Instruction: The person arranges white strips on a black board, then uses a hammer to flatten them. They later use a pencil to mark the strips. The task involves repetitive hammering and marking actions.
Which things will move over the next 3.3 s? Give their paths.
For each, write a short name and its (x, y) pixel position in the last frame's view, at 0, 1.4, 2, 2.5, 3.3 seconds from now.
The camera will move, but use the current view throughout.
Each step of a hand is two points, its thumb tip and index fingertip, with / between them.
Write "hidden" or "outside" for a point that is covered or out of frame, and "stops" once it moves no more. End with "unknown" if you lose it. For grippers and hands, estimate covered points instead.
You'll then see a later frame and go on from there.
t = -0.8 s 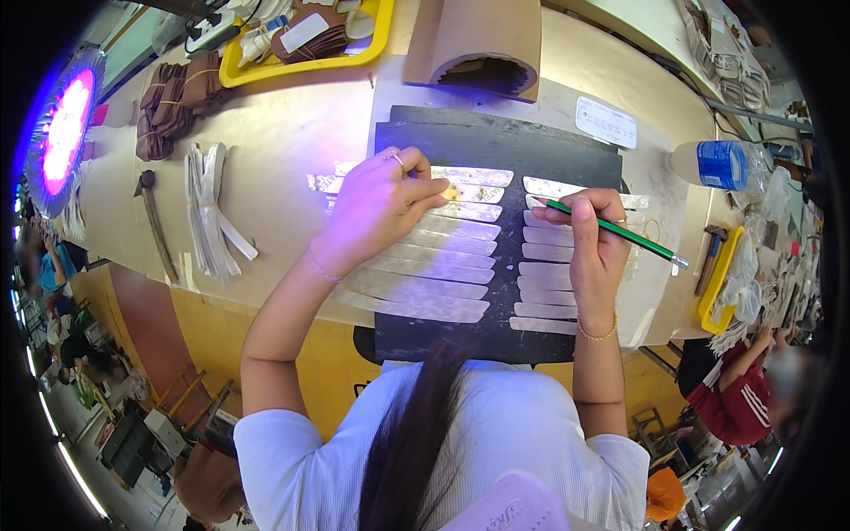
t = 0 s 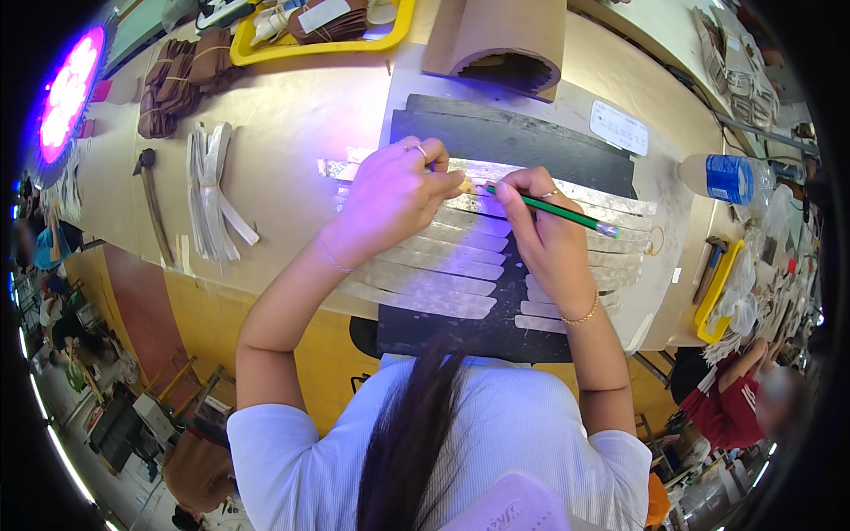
green pencil: (552, 210) (619, 225) (613, 234) (609, 234) (604, 235)
small yellow piece: (465, 186) (450, 202) (459, 202) stops
left hand: (456, 194)/(457, 182) (442, 211)/(445, 198) (449, 212)/(452, 200) (443, 210)/(452, 194) (453, 212)/(454, 200)
right hand: (500, 188)/(508, 190) (581, 195)/(575, 196) (572, 203)/(565, 204) (566, 205)/(559, 205) (561, 207)/(557, 206)

